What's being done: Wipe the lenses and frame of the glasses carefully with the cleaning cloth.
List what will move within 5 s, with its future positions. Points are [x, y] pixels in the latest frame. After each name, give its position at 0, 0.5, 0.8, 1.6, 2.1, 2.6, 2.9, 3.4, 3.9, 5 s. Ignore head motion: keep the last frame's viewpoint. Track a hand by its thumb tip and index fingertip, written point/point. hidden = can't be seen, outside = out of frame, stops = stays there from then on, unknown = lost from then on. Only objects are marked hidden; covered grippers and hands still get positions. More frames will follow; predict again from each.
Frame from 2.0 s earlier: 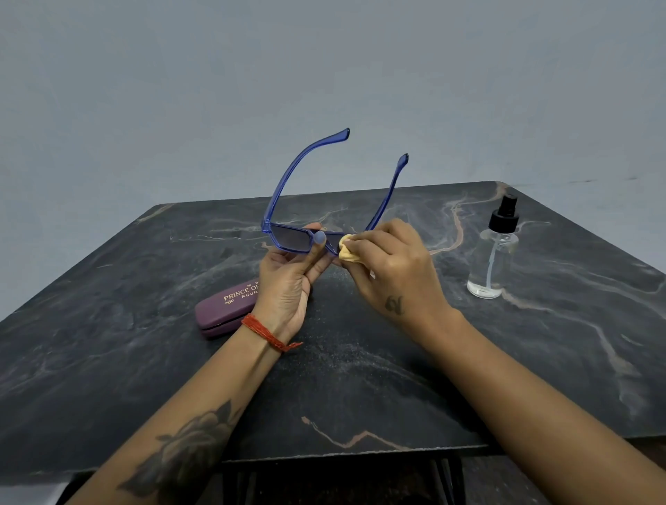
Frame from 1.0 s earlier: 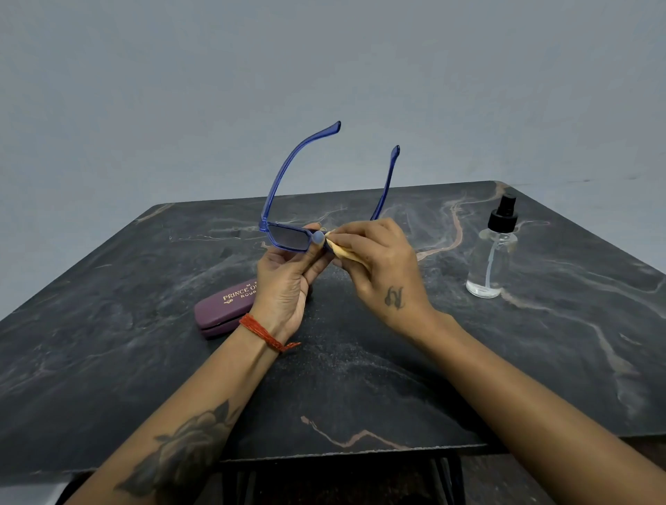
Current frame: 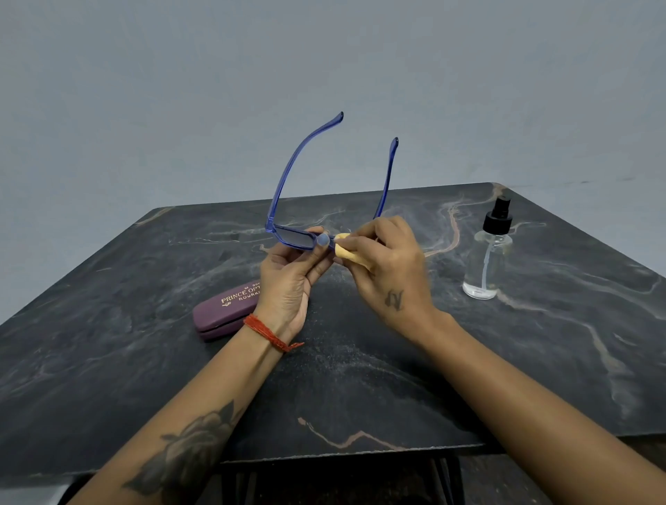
blue-framed sunglasses: [311, 237] [322, 228] [318, 235] [314, 233] [311, 233] [311, 233] [305, 230] [313, 234] [314, 235] [304, 229]
yellow cleaning cloth: [349, 251] [363, 244] [351, 247] [354, 252] [349, 250] [348, 251] [354, 245] [343, 245] [354, 238] [370, 244]
left hand: [326, 241]/[323, 230] [336, 233]/[334, 222] [332, 238]/[332, 226] [327, 237]/[323, 226] [324, 236]/[321, 226] [324, 236]/[320, 226] [319, 233]/[314, 221] [325, 236]/[322, 225] [324, 238]/[321, 227] [316, 232]/[311, 220]
right hand: [339, 248]/[344, 238] [346, 240]/[360, 237] [339, 247]/[344, 234] [346, 244]/[362, 244] [349, 247]/[347, 239] [349, 252]/[347, 238] [367, 255]/[353, 237] [355, 249]/[334, 231] [367, 250]/[354, 238] [389, 227]/[365, 222]

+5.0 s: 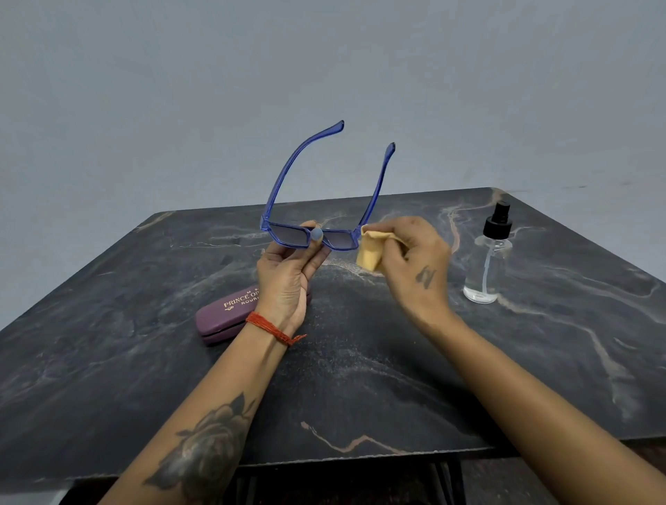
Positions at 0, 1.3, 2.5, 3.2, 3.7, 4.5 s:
yellow cleaning cloth: [373, 249] [352, 249] [350, 246] [345, 247] [349, 243] [355, 256]
left hand: [319, 237]/[313, 225] [321, 239]/[320, 226] [328, 243]/[326, 230] [327, 242]/[324, 230] [323, 242]/[321, 231] [323, 243]/[319, 231]
right hand: [390, 232]/[367, 227] [349, 254]/[333, 239] [350, 247]/[333, 229] [358, 248]/[335, 235] [376, 258]/[367, 254] [365, 258]/[347, 252]

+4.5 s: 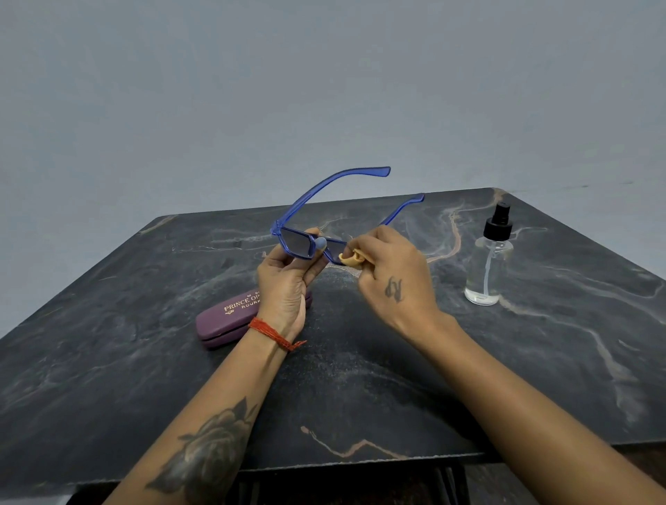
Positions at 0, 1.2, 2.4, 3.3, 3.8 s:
right hand: [365, 260]/[347, 255] [364, 257]/[342, 235] [359, 268]/[352, 257] [351, 260]/[329, 244] [352, 266]/[334, 248]

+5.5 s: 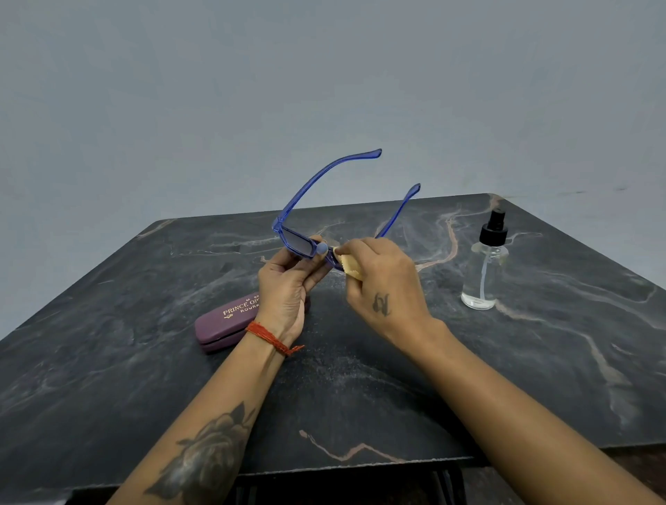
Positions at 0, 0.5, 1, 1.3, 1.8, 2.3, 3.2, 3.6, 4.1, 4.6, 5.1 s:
blue-framed sunglasses: [313, 246] [299, 239] [321, 227] [316, 229] [319, 232] stops
yellow cleaning cloth: [350, 266] [349, 266] [383, 232] [340, 259] [353, 252] [355, 256] [345, 237] [344, 256] [335, 241] [380, 231] [390, 237]
left hand: [321, 251]/[319, 240] [313, 244]/[308, 244] [324, 241]/[322, 246] [322, 241]/[321, 249] [323, 243]/[321, 251] [320, 243]/[317, 251] [325, 245]/[323, 253] [320, 245]/[319, 250] stops
right hand: [353, 270]/[342, 256] [348, 268]/[335, 248] [370, 226]/[373, 220] [352, 254]/[338, 244] [370, 251]/[352, 229] [374, 256]/[349, 244] [365, 239]/[350, 230] [371, 258]/[342, 257] [360, 255]/[332, 243] [395, 234]/[388, 200] [396, 235]/[385, 224]

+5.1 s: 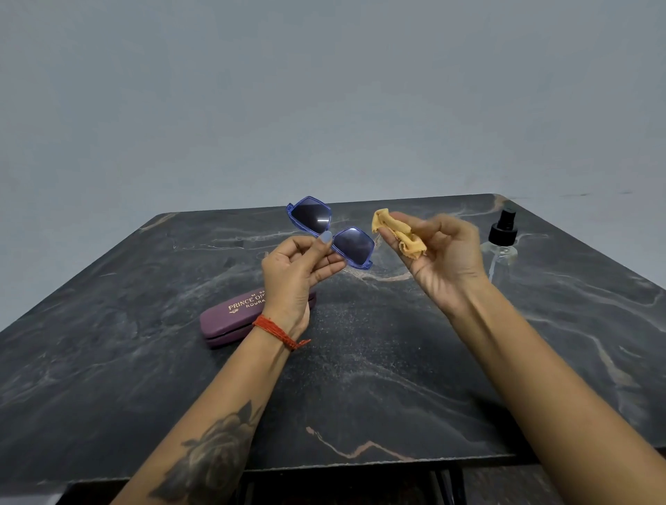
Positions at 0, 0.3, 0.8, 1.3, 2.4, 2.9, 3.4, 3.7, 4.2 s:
yellow cleaning cloth: [400, 233] [386, 229] [359, 255] [348, 243] [355, 259] [383, 232] [358, 251] [363, 258] [366, 252]
right hand: [406, 231]/[395, 220] [372, 233]/[386, 215] [357, 254]/[350, 248] [361, 248]/[350, 235] [369, 259]/[351, 262] [387, 226]/[395, 189] [371, 239]/[357, 231] [347, 257]/[351, 249] [355, 249]/[354, 234]

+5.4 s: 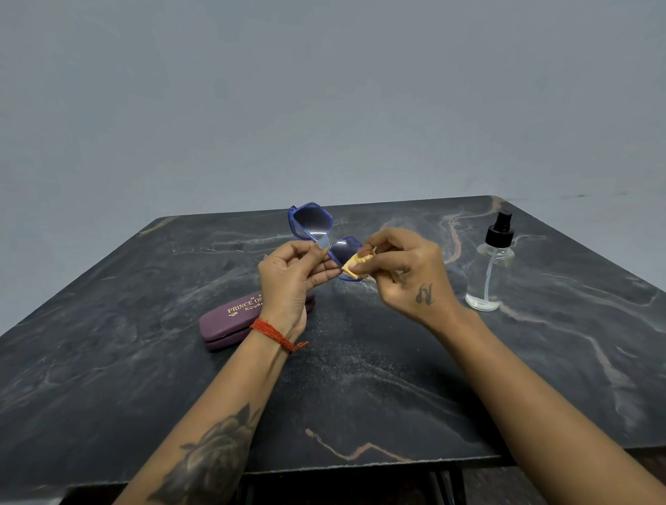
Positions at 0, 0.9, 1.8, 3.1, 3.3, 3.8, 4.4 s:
yellow cleaning cloth: [358, 264] [360, 256] [344, 257] [355, 264] [352, 268] [350, 247] [346, 263]
right hand: [367, 261]/[351, 261] [370, 251]/[360, 253] [358, 263]/[344, 252] [367, 263]/[359, 264] [365, 268]/[355, 267] [364, 248]/[353, 237] [350, 266]/[342, 256]

